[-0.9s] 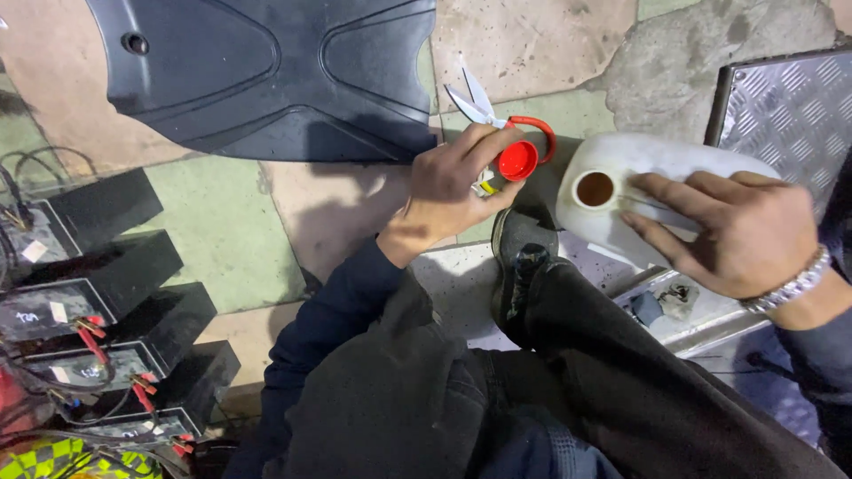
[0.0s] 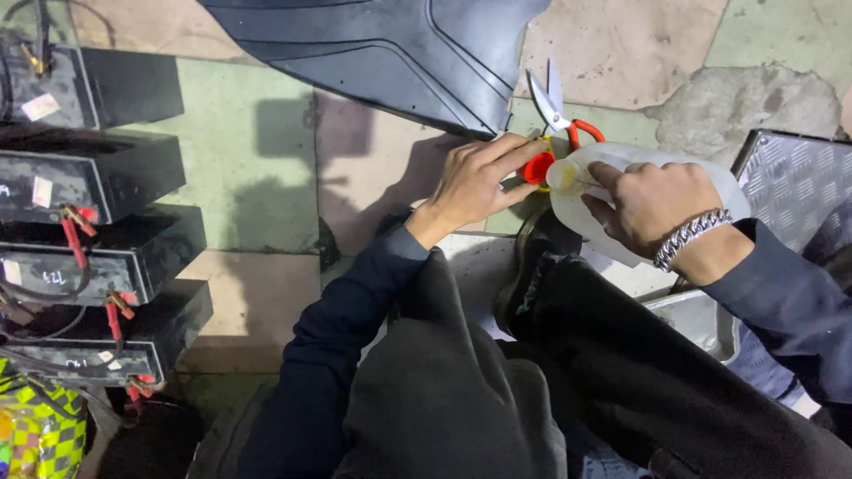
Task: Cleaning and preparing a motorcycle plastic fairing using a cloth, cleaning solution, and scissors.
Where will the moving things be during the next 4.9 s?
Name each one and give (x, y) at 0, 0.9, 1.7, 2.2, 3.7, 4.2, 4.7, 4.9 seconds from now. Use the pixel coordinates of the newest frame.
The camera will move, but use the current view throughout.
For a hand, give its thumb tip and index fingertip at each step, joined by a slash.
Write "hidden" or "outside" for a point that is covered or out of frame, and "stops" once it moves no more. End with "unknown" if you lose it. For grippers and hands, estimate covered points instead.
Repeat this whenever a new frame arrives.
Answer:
white plastic jug: (639, 200) (655, 209) (662, 211) (664, 212) (692, 171) (692, 128) (693, 61) (693, 61)
red bottle cap: (537, 168) (546, 172) (551, 175) (554, 176) (528, 161) (409, 130) (319, 120) (316, 125)
small silvery part: hidden hidden hidden hidden (491, 178) (385, 156) (312, 144) (298, 155)
left hand: (539, 181)/(544, 145) (543, 192)/(554, 148) (542, 194)/(556, 151) (543, 195)/(555, 154) (530, 182)/(526, 139) (423, 151)/(400, 115) (335, 128)/(302, 109) (324, 136)/(266, 110)
right hand: (588, 200)/(601, 173) (585, 200)/(614, 189) (589, 203)/(621, 197) (588, 201)/(619, 201) (708, 131)/(700, 135) unknown

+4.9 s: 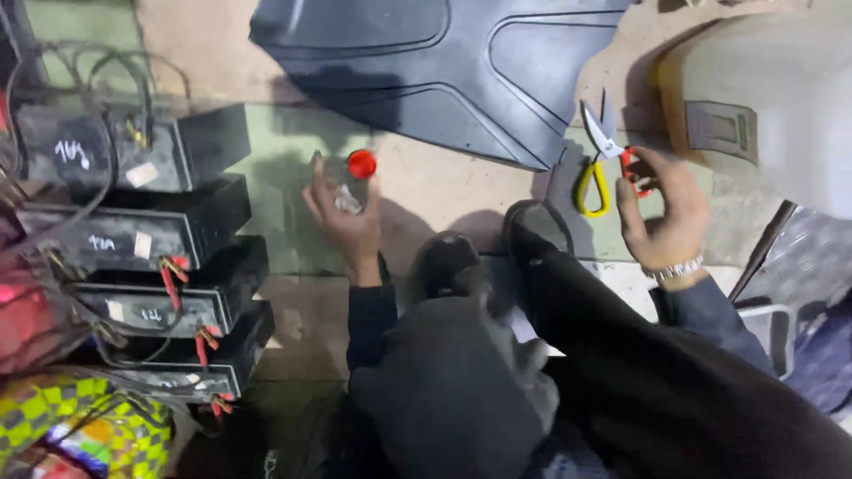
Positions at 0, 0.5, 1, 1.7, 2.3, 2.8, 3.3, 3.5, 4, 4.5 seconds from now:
white plastic jug: (759, 106) (759, 106) (810, 142) (850, 267) (846, 252) stops
black plastic fairing panel: (446, 69) (446, 69) (446, 69) (446, 69) (509, 9) (451, 19) (393, 29) (369, 33) (510, 95) (692, 84)
red and yellow scissors: (608, 153) (608, 153) (608, 153) (608, 153) (639, 161) (698, 208) outside stops
small grey cloth: hidden (783, 314) (783, 314) (783, 314) (783, 314) (783, 314) (783, 314) (783, 314) (755, 217) (623, 267)
small silvery part: (347, 200) (561, 128) hidden hidden (533, 49) hidden hidden hidden hidden (635, 241)
left hand: (370, 179)/(319, 161) (580, 136)/(588, 118) (596, 111)/(603, 89) outside (577, 96)/(558, 99) unknown
right hand: (625, 179)/(633, 152) (575, 246)/(582, 238) outside outside (595, 205)/(626, 177) (601, 241)/(636, 233) (580, 216)/(601, 198) (548, 222)/(549, 212) (724, 221)/(762, 232) (608, 277)/(627, 266)

